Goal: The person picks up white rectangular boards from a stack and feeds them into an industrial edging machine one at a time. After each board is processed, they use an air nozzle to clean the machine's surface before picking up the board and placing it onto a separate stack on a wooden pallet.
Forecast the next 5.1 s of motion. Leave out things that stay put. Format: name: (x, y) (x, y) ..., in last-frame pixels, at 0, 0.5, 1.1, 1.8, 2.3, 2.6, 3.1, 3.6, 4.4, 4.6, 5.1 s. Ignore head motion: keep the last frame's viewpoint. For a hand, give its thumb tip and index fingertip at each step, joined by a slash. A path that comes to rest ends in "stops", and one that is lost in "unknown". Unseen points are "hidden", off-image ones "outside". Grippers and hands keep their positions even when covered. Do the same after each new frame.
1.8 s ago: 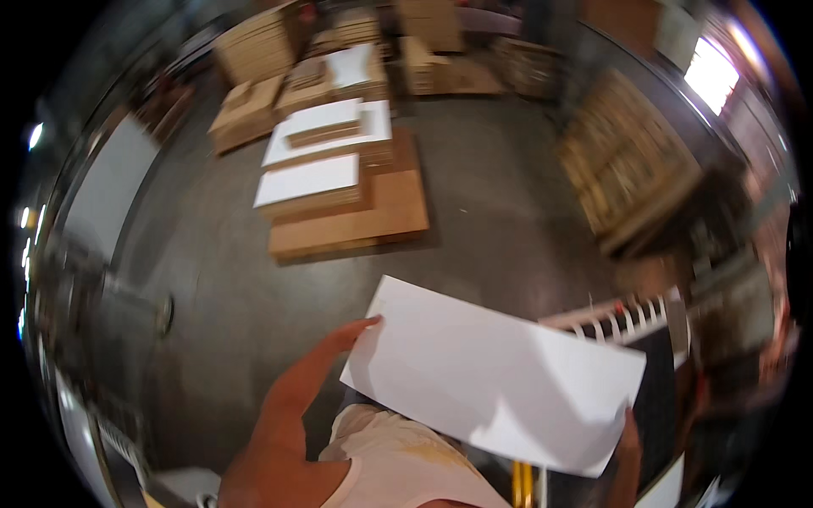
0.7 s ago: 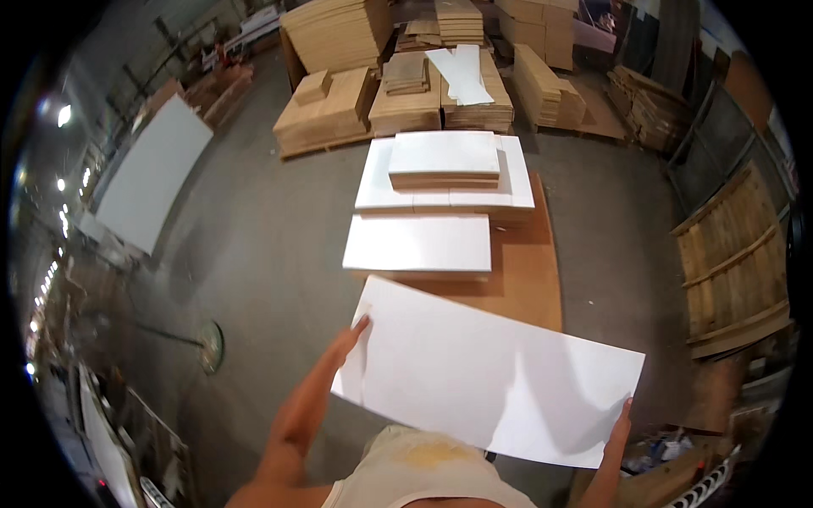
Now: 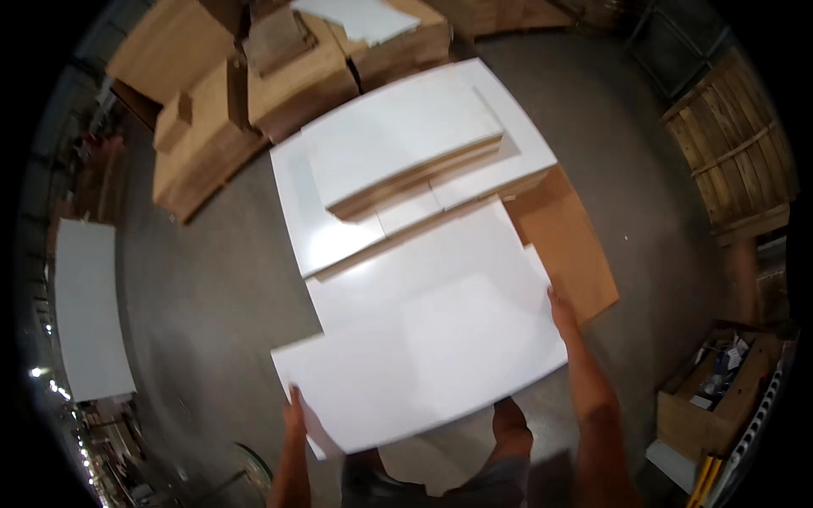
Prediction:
white rectangular board: (426, 356) (423, 283) (417, 279) (406, 286) (419, 269) stops
left hand: (294, 391)/(297, 405) (312, 326)/(315, 335) (338, 341)/(344, 336) (315, 327)/(325, 329) (282, 378)/(278, 379) (353, 479)/(331, 475) (550, 387)/(538, 382) (616, 496)/(601, 485) unknown
right hand: (550, 289)/(553, 293) (529, 233)/(541, 238) (532, 275)/(523, 281) (531, 245)/(538, 247) (554, 281)/(551, 282) (550, 445)/(542, 452) outside outside outside outside unknown

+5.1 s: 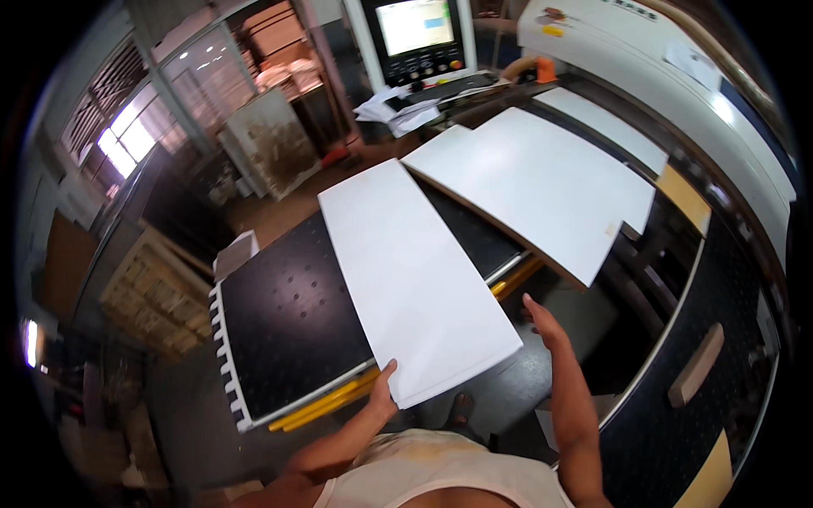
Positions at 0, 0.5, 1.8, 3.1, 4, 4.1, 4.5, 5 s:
white rectangular board: (413, 273) (348, 318) (294, 479) outside outside outside outside outside
left hand: (395, 361)/(407, 358) (296, 426)/(331, 414) outside unknown
right hand: (527, 296)/(527, 299) (399, 357)/(401, 362) (224, 379)/(242, 371) outside outside outside outside outside

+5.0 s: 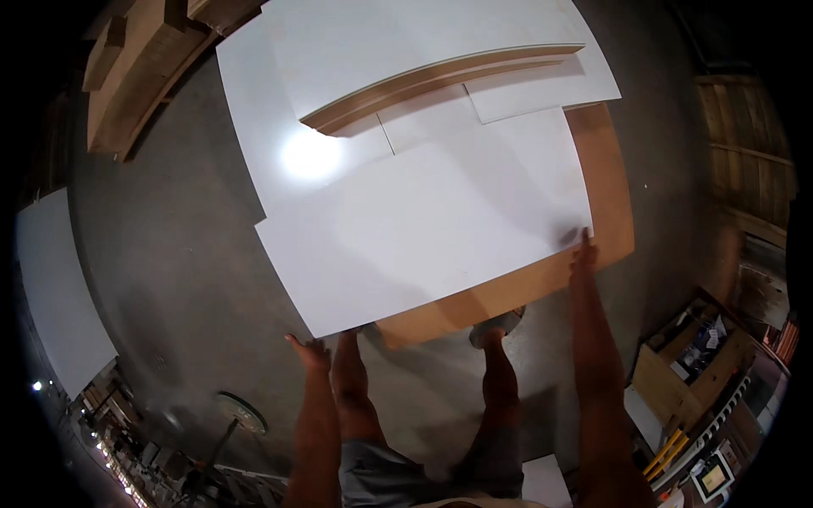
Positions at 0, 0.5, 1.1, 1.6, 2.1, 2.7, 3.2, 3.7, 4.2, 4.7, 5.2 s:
white rectangular board: hidden hidden hidden (656, 490) (656, 490) (656, 490) (652, 490) (653, 492) (661, 482) (675, 472) (660, 447)
left hand: (292, 331)/(314, 324) (282, 284)/(300, 279) (355, 360)/(344, 342) (619, 392)/(610, 371) (631, 407)/(631, 388) (637, 496)/(631, 486) (631, 501)/(628, 496) (645, 490)/(641, 486) (657, 477)/(649, 472) (658, 475)/(655, 468) (645, 454)/(635, 447)
right hand: (583, 229)/(574, 235) (577, 199)/(574, 205) (471, 441)/(465, 445) (479, 453)/(467, 445) (564, 475)/(559, 467) (607, 490)/(604, 484) (598, 505)/(596, 500) outside (635, 496)/(631, 490) (647, 484)/(642, 477) (686, 444)/(680, 441)

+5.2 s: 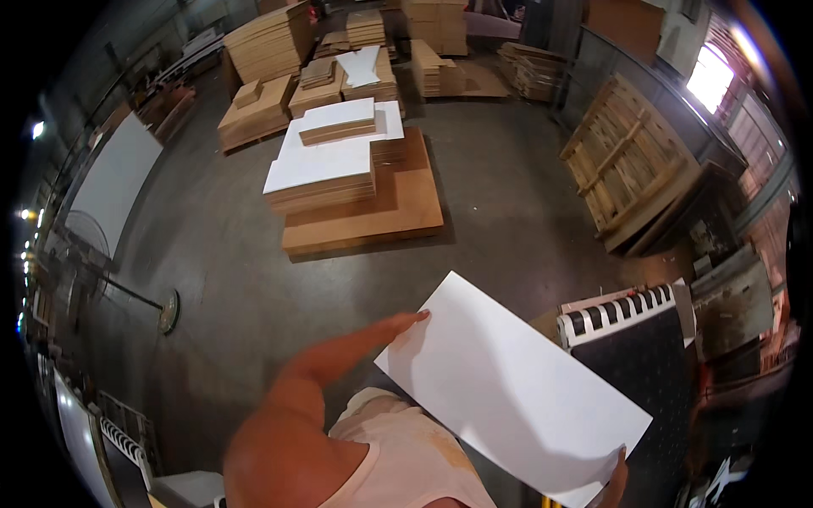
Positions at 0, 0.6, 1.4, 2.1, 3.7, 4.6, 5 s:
white rectangular board: (511, 387) (471, 319) (382, 200) (386, 213) stops
left hand: (427, 311)/(424, 325) (380, 270)/(381, 283) (305, 214)/(302, 227) (332, 220)/(326, 231) (321, 251)/(313, 266) (433, 198)/(438, 209) (576, 187)/(727, 248)
right hand: (622, 446)/(611, 455) (626, 347)/(619, 361) (464, 195)/(468, 211) (453, 202)/(458, 216) (434, 228)/(436, 247) (392, 378)/(380, 382) (431, 472)/(431, 475)

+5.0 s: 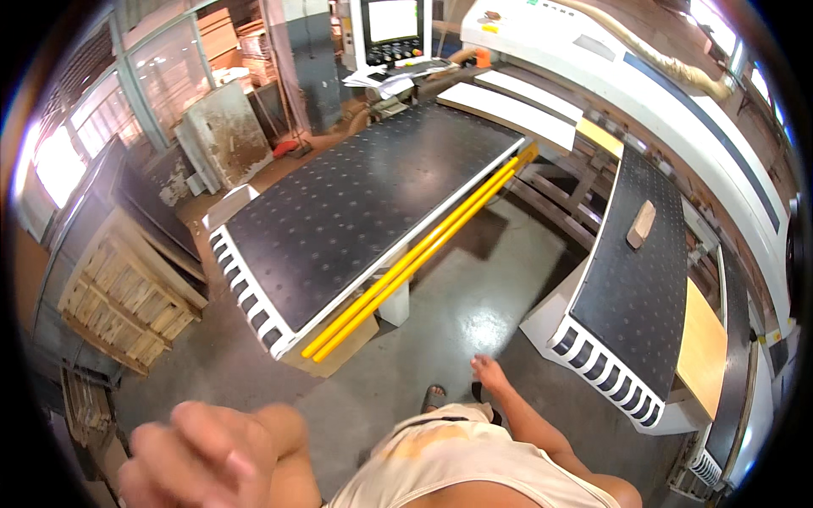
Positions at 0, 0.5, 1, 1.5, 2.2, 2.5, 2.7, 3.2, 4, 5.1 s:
white rectangular board: (508, 113) (508, 113) (508, 113) (497, 119) (493, 125) (487, 123) (474, 131) (447, 162) (401, 235) (302, 443)
left hand: outside (514, 82)/(513, 68) (464, 53)/(471, 48) (421, 107)/(411, 110) (421, 114)/(420, 117) (413, 137)/(409, 139) (406, 162)/(400, 164) (384, 240)/(376, 243) (402, 347)/(411, 355) outside
right hand: (471, 361)/(474, 356) (510, 273)/(507, 277) (556, 203)/(552, 209) (566, 151)/(558, 158) unknown

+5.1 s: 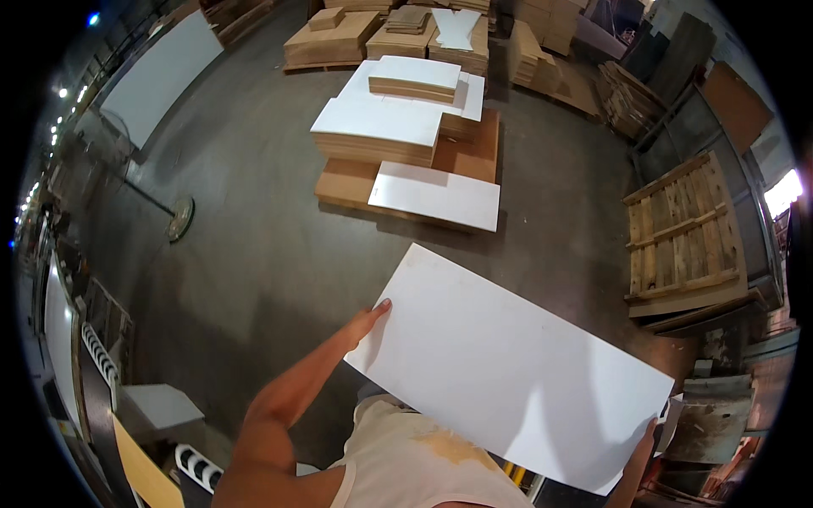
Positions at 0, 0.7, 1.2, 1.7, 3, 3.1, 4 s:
white rectangular board: (506, 368) (459, 186) (444, 183) (431, 194) (452, 186) stops
left hand: (389, 302)/(381, 312) (352, 189)/(341, 202) (353, 188)/(346, 200) (360, 213)/(362, 233) (336, 187)/(337, 179) (351, 196)/(346, 190) (479, 241)/(471, 235)
right hand: (652, 417)/(643, 417) (537, 226)/(534, 237) (503, 206)/(504, 215) (501, 237)/(498, 241) (489, 235)/(491, 240) (500, 244)/(503, 245) (414, 389)/(402, 389)

